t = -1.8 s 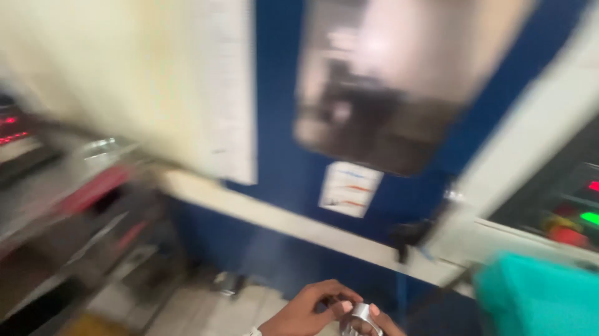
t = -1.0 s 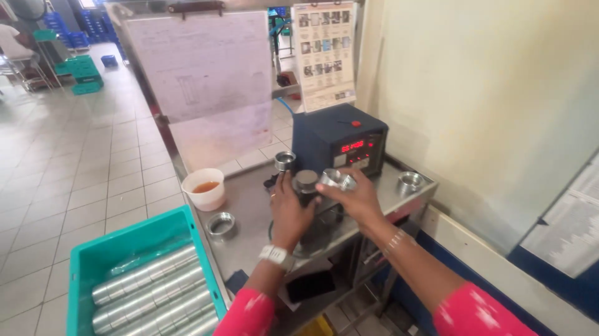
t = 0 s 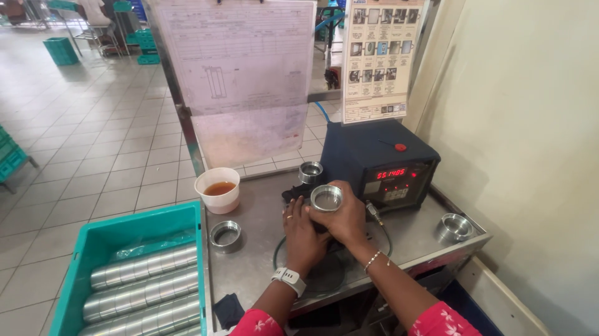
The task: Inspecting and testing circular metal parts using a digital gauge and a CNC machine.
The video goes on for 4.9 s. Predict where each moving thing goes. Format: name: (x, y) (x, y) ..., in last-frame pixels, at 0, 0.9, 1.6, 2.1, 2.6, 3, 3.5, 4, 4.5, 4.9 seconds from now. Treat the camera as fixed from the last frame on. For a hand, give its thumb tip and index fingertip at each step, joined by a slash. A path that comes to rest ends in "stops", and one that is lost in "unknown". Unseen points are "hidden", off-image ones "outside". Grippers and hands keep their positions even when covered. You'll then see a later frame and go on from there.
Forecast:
right hand: (308, 208)/(329, 186) (338, 211)/(348, 200) (333, 193)/(333, 186) (328, 211)/(343, 193) (318, 221)/(336, 190) (319, 220)/(340, 192) (321, 221)/(340, 188) (319, 221)/(339, 189) (313, 222)/(338, 188) (313, 207)/(332, 184)

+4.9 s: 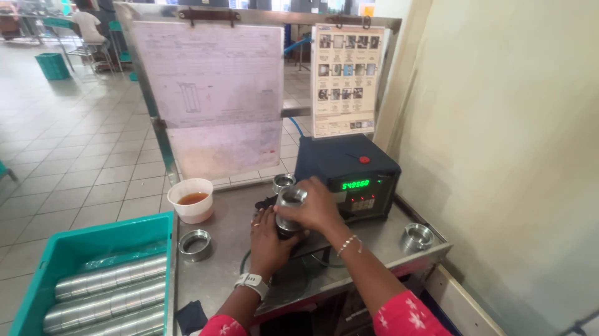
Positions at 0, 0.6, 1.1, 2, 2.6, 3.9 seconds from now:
shiny machined metal ring: (292, 201) (293, 208) (292, 208) (290, 210) stops
left hand: (304, 233)/(274, 206) (300, 234)/(274, 208) (302, 234)/(273, 206) (303, 234)/(274, 207) (290, 231)/(272, 209) (302, 232)/(270, 203)
right hand: (278, 210)/(297, 189) (281, 221)/(297, 205) (285, 226)/(295, 204) (281, 227)/(288, 203) (267, 214)/(293, 201) (315, 198)/(305, 205)

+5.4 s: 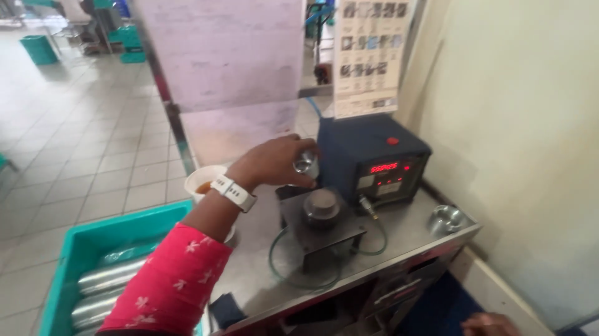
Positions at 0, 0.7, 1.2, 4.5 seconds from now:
right hand: (481, 314)/(468, 323) outside unknown

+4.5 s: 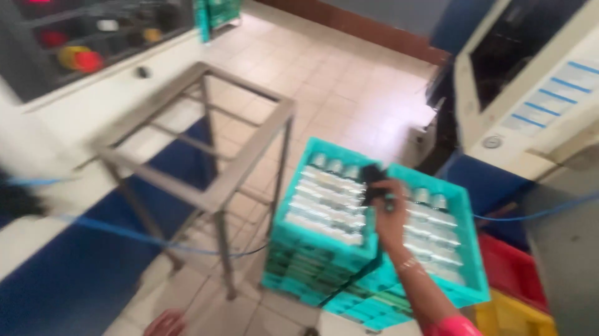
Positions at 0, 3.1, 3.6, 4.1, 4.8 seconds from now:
black cloth: (373, 183) (180, 117) stops
teal crate full of metal rings: (328, 203) (265, 125) (229, 86) (212, 86) (210, 101)
left hand: (188, 302)/(197, 292) (200, 171)/(199, 167) (207, 134)/(194, 141) (188, 133)/(177, 146) (131, 130)/(139, 144)
right hand: (366, 203)/(365, 190) (297, 91)/(306, 96) (219, 40)/(234, 36) (197, 43)/(216, 41) (214, 54)/(233, 52)

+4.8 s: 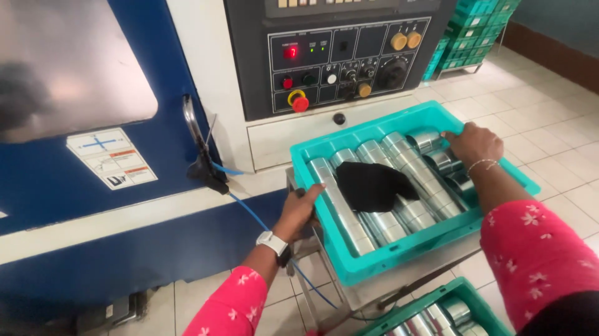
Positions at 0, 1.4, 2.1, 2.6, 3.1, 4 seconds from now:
teal crate full of metal rings: (407, 191) (389, 194) stops
black air gun with blue hose: (206, 173) (173, 187) hidden hidden (193, 136) (183, 111)
thick metal ring blank: hidden hidden (415, 210) (408, 209) (402, 205) (402, 205)
blue sliding machine door with window: (80, 98) (80, 98) (80, 98) (80, 98) (80, 98) (179, 124)
left hand: (322, 185)/(321, 193) (190, 204)/(180, 197) unknown
right hand: (442, 133)/(466, 137) (479, 198)/(491, 186) (427, 211)/(429, 198) (413, 209)/(421, 197) (433, 289)/(426, 277) (442, 267)/(463, 264)

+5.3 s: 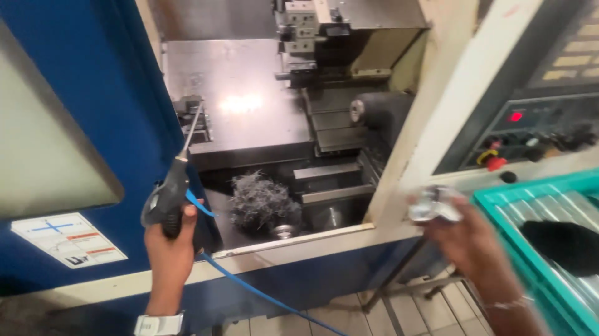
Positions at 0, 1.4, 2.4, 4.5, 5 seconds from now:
black air gun with blue hose: (169, 199) (86, 248) (219, 131) hidden hidden
thick metal ring blank: (435, 206) (208, 104) (242, 134) (202, 132) (204, 133)
blue sliding machine door with window: (75, 140) outside stops
left hand: (194, 207)/(191, 207) (177, 256)/(158, 242) (217, 147)/(203, 129) unknown
right hand: (457, 196)/(429, 192) (212, 88)/(197, 101) (242, 113)/(234, 131) (201, 120)/(204, 128) (201, 121)/(205, 127)

